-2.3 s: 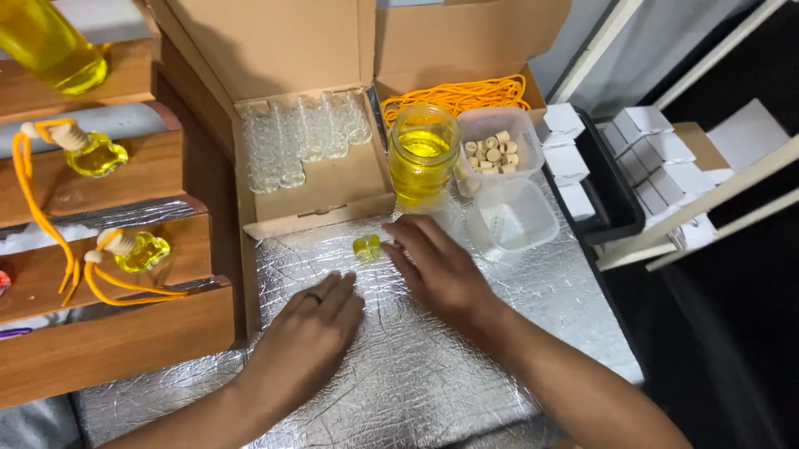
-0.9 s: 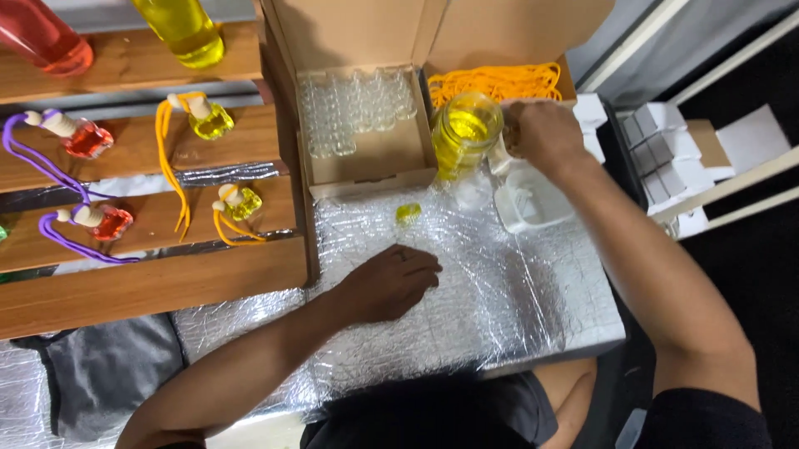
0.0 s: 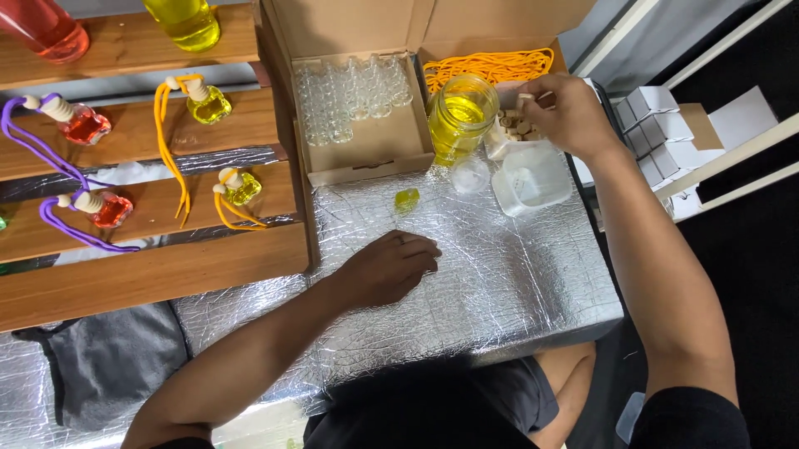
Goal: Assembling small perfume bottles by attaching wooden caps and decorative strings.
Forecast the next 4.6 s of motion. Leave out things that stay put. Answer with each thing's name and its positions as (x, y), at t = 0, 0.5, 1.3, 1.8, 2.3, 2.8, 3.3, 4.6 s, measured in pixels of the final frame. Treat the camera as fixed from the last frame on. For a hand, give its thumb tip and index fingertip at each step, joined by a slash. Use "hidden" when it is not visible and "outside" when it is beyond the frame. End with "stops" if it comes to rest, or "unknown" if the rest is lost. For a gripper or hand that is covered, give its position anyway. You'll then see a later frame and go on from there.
wooden bottle cap: (526, 100) (530, 90) (451, 223) (423, 246) (428, 254) (427, 254) (425, 252) (418, 245)
orange cord: hidden hidden hidden hidden hidden hidden (514, 42) (446, 292)
left hand: (423, 270)/(434, 268) (424, 267)/(436, 265) (423, 258)/(429, 227) (424, 257)/(426, 247) (428, 262)/(431, 257) (429, 263)/(434, 253) (427, 261)/(431, 255) (424, 255)/(419, 233)
right hand: (522, 101)/(519, 98) (522, 98)/(542, 74) (460, 224)/(466, 230) (429, 258)/(427, 247) (498, 10)/(496, 8) (438, 81)/(437, 84) (532, 40)/(538, 42) (452, 230)/(462, 223)

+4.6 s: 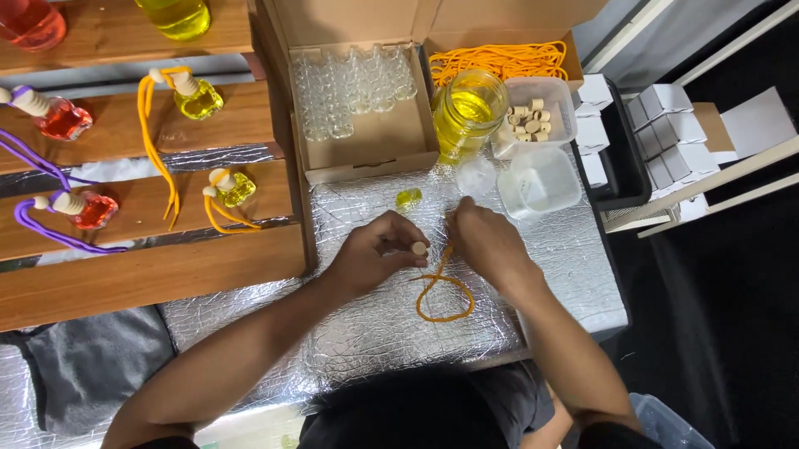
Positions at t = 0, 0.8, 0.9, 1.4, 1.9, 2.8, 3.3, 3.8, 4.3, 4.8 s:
wooden bottle cap: (419, 249) (405, 223) stops
orange cord: (447, 297) (451, 279) (450, 280) (452, 280) (451, 281) (449, 287) (448, 284) stops
left hand: (425, 261)/(421, 238) (400, 223)/(414, 211) (401, 223)/(412, 212) (410, 228)/(414, 216) (410, 228)/(412, 218) (407, 222)/(409, 218) (403, 217)/(407, 217) (400, 213)/(406, 214) (402, 214)/(410, 213) (403, 217)/(413, 216)
right hand: (454, 232)/(465, 226) (446, 221)/(445, 212) (440, 227)/(440, 219) (435, 226)/(432, 222) (430, 225)/(428, 223) (420, 228)/(433, 229) (424, 224)/(433, 226) (419, 225)/(429, 228) (423, 223)/(431, 224) (420, 220)/(420, 219)

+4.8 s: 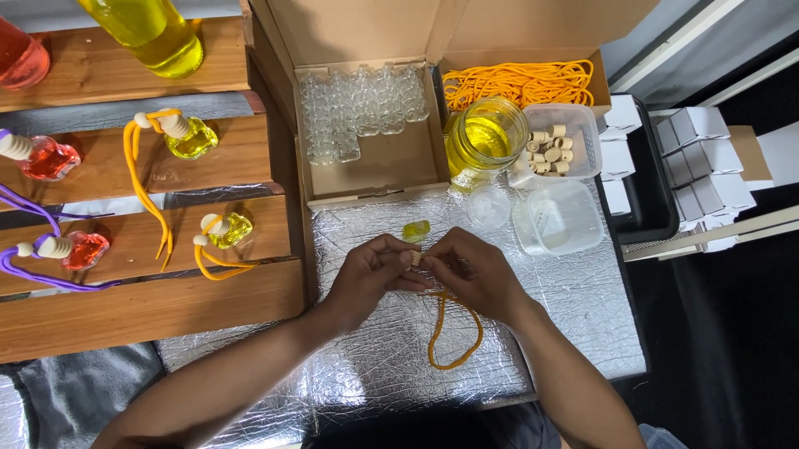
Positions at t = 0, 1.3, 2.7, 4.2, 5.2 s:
wooden bottle cap: (415, 258) (423, 264) (429, 257) (422, 257) (440, 243)
orange cord: (454, 328) (457, 331) (456, 318) (458, 315) (421, 263)
left hand: (408, 255)/(419, 252) (426, 276)/(422, 257) (393, 252)/(399, 253) (404, 259)/(411, 250) (402, 290)/(426, 248)
right hand: (427, 260)/(426, 258) (432, 268)/(430, 262) (430, 271)/(427, 256) (424, 261)/(417, 250) (446, 249)/(437, 238)

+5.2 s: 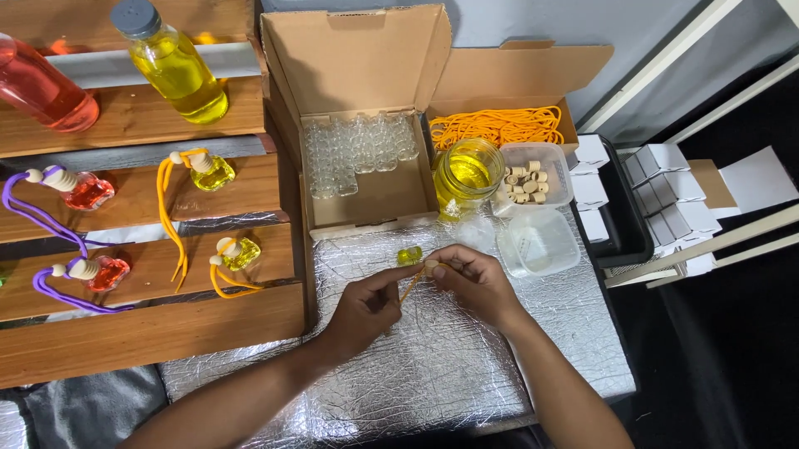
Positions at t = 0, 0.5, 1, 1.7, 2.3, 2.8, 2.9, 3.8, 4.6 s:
wooden bottle cap: (431, 266) (426, 278) (421, 289) (433, 265) (418, 276) (418, 277) (418, 276) (424, 271) (429, 267)
orange cord: (413, 284) (421, 265) (423, 306) (438, 333) (433, 349) (433, 352) (433, 352) (435, 338) (441, 325)
left hand: (396, 310)/(417, 270) (395, 285)/(416, 276) (410, 281)/(421, 290) (424, 384)/(409, 405) (406, 283)/(405, 271) (405, 282)/(411, 272) (404, 282)/(411, 273) (393, 298)/(411, 270) (392, 310)/(414, 267)
right hand: (436, 270)/(428, 261) (428, 281)/(419, 272) (425, 298)/(416, 284) (435, 271)/(426, 264) (420, 281)/(412, 269) (418, 283)/(413, 271) (419, 283)/(415, 271) (427, 277)/(419, 265) (431, 267)/(424, 259)

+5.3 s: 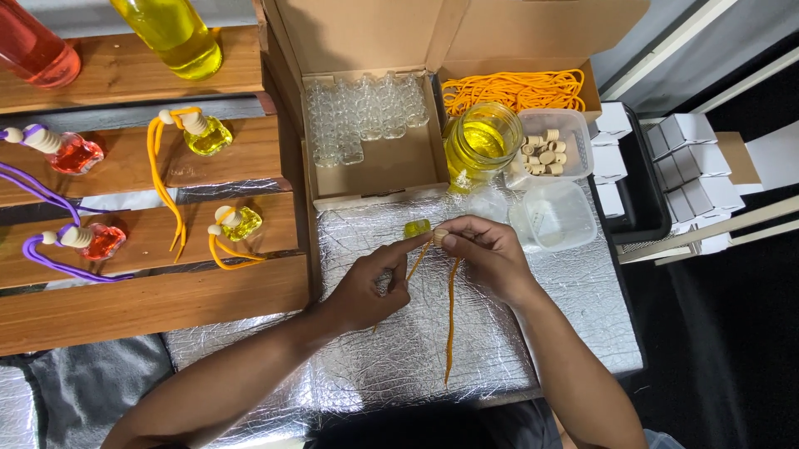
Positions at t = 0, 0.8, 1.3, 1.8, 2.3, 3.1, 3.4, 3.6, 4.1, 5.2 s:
wooden bottle cap: (439, 236) (444, 235) (443, 237) (424, 259) (424, 251) (429, 244) (431, 240) (432, 239) (433, 241) (416, 253)
orange cord: (451, 287) (455, 288) (455, 289) (446, 304) (441, 303) (442, 297) (442, 295) (444, 294) (443, 293) (410, 303)
left hand: (403, 291)/(426, 239) (408, 303)/(434, 239) (408, 268)/(421, 233) (412, 256)/(410, 256) (414, 251)/(417, 246) (416, 253)/(423, 237) (414, 256)/(422, 236) (413, 257)/(422, 237) (404, 244)/(414, 238) (421, 266)/(415, 264)
right hand: (443, 236)/(436, 229) (447, 234)/(440, 227) (448, 236)/(437, 228) (428, 265)/(422, 249) (427, 256)/(420, 244) (433, 246)/(426, 236) (436, 242)/(429, 230) (436, 241)/(428, 229) (435, 245)/(426, 236) (428, 254)/(421, 248)

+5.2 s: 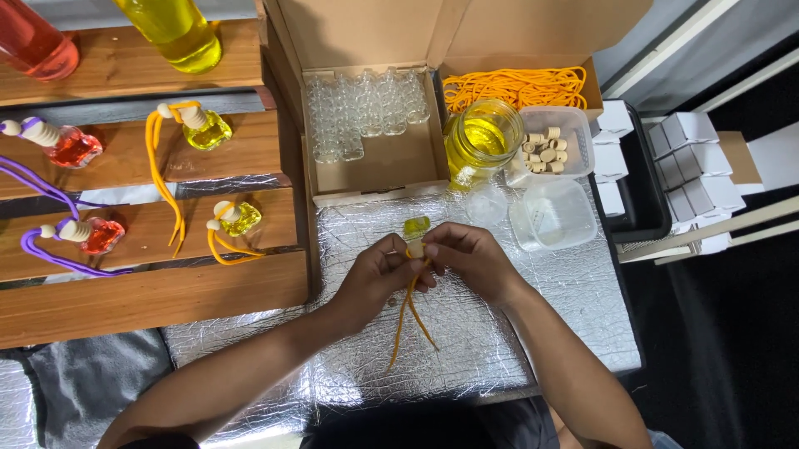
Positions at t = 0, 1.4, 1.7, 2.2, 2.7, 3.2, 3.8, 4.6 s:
wooden bottle cap: (416, 251) (441, 234) (449, 224) (440, 232) (423, 247) (424, 243) (425, 243) (421, 259)
orange cord: (409, 301) (437, 298) (436, 296) (431, 296) (428, 309) stops
left hand: (421, 263)/(415, 261) (441, 346)/(440, 351) (428, 364)/(427, 364) (426, 328)/(416, 346) (410, 255)/(416, 240) (408, 251)/(417, 238) (406, 253)/(418, 236) (402, 251)/(412, 223)
right hand: (428, 251)/(421, 245) (447, 235)/(436, 223) (453, 224)/(442, 214) (444, 233)/(434, 222) (426, 253)/(418, 239) (430, 247)/(421, 236) (430, 247)/(421, 236) (421, 266)/(412, 254)

